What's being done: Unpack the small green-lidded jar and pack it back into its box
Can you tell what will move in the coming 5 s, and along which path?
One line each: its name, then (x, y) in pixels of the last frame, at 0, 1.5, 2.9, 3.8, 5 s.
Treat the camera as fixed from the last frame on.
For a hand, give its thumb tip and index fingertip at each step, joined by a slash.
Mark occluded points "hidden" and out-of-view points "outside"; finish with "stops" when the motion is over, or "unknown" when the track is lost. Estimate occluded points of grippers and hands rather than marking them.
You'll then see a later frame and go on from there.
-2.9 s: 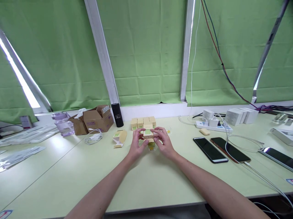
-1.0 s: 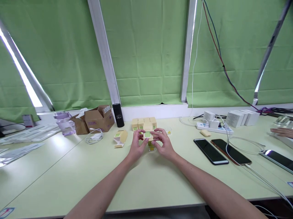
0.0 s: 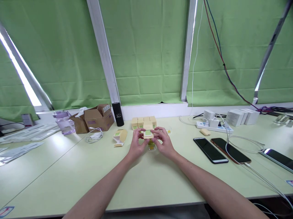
small kraft box with green label: (148, 133) (148, 132) (148, 132) (145, 128) (145, 140)
small green-lidded jar: (152, 145) (152, 145) (152, 145) (152, 145) (155, 141)
left hand: (150, 138)/(146, 131) (149, 137)/(145, 131) (148, 137)/(145, 132) (144, 134)/(143, 127) (143, 145)/(143, 136)
right hand: (153, 138)/(151, 132) (153, 137)/(150, 132) (153, 137)/(150, 132) (151, 146)/(144, 135) (157, 143)/(155, 136)

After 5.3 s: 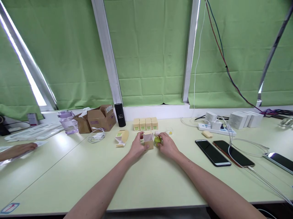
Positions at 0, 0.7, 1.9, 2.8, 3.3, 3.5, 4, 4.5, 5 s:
small kraft box with green label: (149, 142) (150, 143) (151, 145) (152, 146) stops
small green-lidded jar: (157, 141) (158, 141) (161, 130) (156, 132) (154, 139) (152, 140) (151, 143) stops
left hand: (148, 146)/(145, 134) (145, 136)/(146, 137) (148, 139)/(148, 132) (147, 141)/(149, 132) stops
right hand: (160, 144)/(157, 137) (159, 143)/(157, 137) (162, 132)/(163, 126) (157, 136)/(158, 129) (156, 141)/(154, 135) (155, 143)/(153, 138) (154, 141)/(153, 143) (154, 141)/(152, 143) (159, 137)/(156, 139)

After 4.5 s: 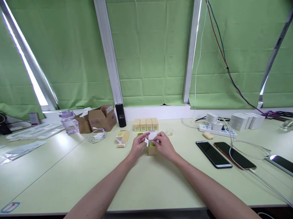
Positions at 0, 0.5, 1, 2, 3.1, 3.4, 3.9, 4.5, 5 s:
left hand: (147, 144)/(150, 134) (147, 143)/(150, 134) (147, 141)/(150, 134) (152, 141)/(149, 135) (152, 142)/(149, 135) (152, 142)/(148, 136) (152, 142)/(147, 137) (152, 142)/(149, 141) (149, 140)/(149, 140)
right hand: (154, 142)/(152, 144) (160, 138)/(156, 140) (162, 138)/(159, 135) (161, 139)/(159, 134) (156, 140)/(157, 135) (156, 141)/(157, 135) (156, 142)/(156, 135) (158, 141)/(156, 136) (157, 143)/(156, 141)

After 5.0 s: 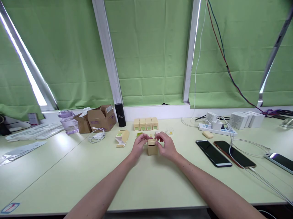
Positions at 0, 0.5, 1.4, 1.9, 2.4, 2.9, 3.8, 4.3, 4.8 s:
small kraft box with green label: (152, 147) (153, 148) (153, 148) (153, 148) (153, 147) (153, 146) (154, 145) (157, 130) (161, 123)
left hand: (148, 140)/(149, 139) (151, 139)/(150, 139) (151, 142)/(150, 139) (151, 143)/(150, 139) (149, 141)/(149, 137) (148, 139)/(147, 135) (144, 143)/(145, 137) stops
right hand: (157, 143)/(156, 141) (157, 144)/(156, 144) (157, 146)/(158, 147) (158, 147)/(159, 147) (160, 146)/(156, 142) (159, 146)/(155, 140) (159, 151)/(155, 138) (161, 135)/(158, 126) (164, 125)/(163, 119)

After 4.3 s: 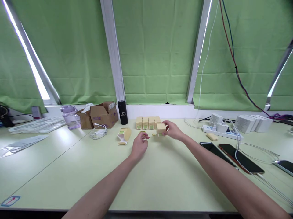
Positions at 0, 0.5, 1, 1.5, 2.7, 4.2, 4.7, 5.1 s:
small kraft box with green label: (161, 129) (164, 123) stops
small green-lidded jar: (142, 132) (142, 132) (142, 132) (142, 132) hidden (155, 140) stops
left hand: (146, 143)/(147, 137) (147, 143)/(148, 137) (147, 143)/(149, 137) (147, 143)/(149, 137) (144, 139)/(148, 136) (153, 144)/(155, 136) stops
right hand: (164, 134)/(161, 125) (167, 125)/(166, 119) (165, 129)/(165, 128) (165, 127)/(164, 124) (161, 142)/(159, 138) (158, 145)/(157, 134) (157, 143)/(159, 134) (157, 143)/(158, 134)

